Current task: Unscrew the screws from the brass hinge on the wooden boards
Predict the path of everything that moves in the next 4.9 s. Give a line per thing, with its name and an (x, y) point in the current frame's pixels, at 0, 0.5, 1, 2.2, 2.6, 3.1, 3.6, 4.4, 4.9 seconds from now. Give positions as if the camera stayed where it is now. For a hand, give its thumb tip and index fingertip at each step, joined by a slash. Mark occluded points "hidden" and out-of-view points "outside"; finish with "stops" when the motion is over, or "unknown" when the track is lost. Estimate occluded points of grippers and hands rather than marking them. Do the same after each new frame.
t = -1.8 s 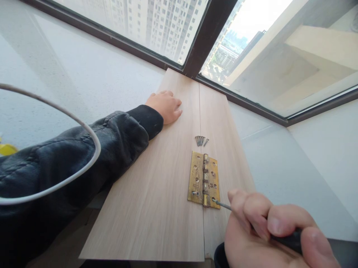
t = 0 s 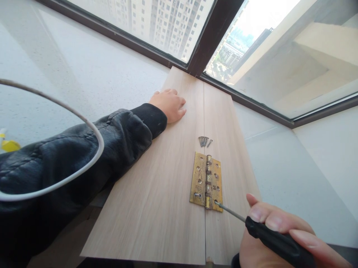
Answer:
black-handled screwdriver: (262, 233) (258, 228) (261, 228) (259, 232) (265, 229) (266, 228) (268, 231) (269, 224) (270, 228)
right hand: outside/(292, 242) (346, 243)/(268, 233) (332, 264)/(282, 231) outside/(286, 243) (316, 233)/(284, 224) (346, 238)/(290, 229) (347, 236)/(285, 236) (335, 262)/(302, 232) unknown

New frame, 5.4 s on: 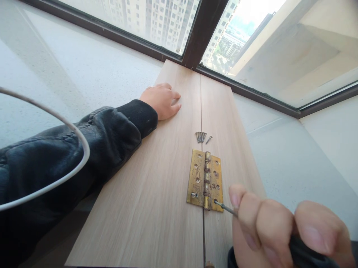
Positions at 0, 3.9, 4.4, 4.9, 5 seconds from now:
black-handled screwdriver: (277, 240) hidden hidden (270, 223) (274, 177)
small metal screw: (219, 204) (220, 204) (224, 204) (227, 203) (232, 173)

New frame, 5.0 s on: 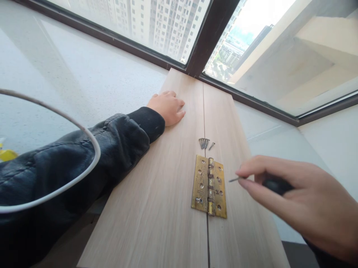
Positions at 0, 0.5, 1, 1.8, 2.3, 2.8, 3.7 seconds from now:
black-handled screwdriver: (276, 185) (232, 137) (230, 135) (230, 139) (230, 137) (231, 136) hidden
small metal screw: (234, 179) (212, 145) (210, 144) stops
right hand: (242, 178)/(240, 179) (213, 142)/(215, 144) (212, 139)/(212, 142) (214, 142)/(213, 145) (214, 141)/(214, 144) (216, 141)/(212, 142) unknown

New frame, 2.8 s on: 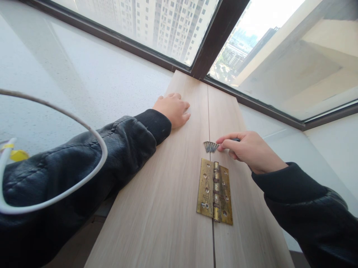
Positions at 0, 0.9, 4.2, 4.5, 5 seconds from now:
black-handled screwdriver: (236, 140) hidden (257, 235) (247, 229) (246, 216)

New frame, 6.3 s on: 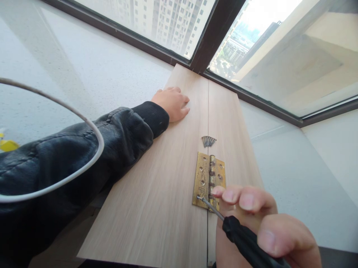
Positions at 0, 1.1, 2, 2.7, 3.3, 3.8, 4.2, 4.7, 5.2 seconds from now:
black-handled screwdriver: (239, 234) (247, 214) (245, 220) (246, 224) (249, 230) (253, 238) (249, 211) (251, 217) (255, 220)

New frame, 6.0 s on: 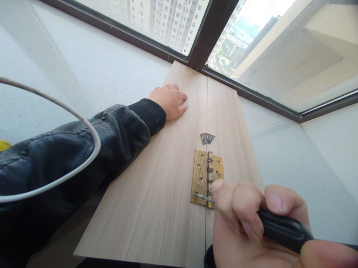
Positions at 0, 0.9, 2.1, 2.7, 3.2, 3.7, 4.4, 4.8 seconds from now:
black-handled screwdriver: (257, 220) (250, 214) (228, 209) (225, 217) (226, 221) (227, 214) (231, 201) (225, 205)

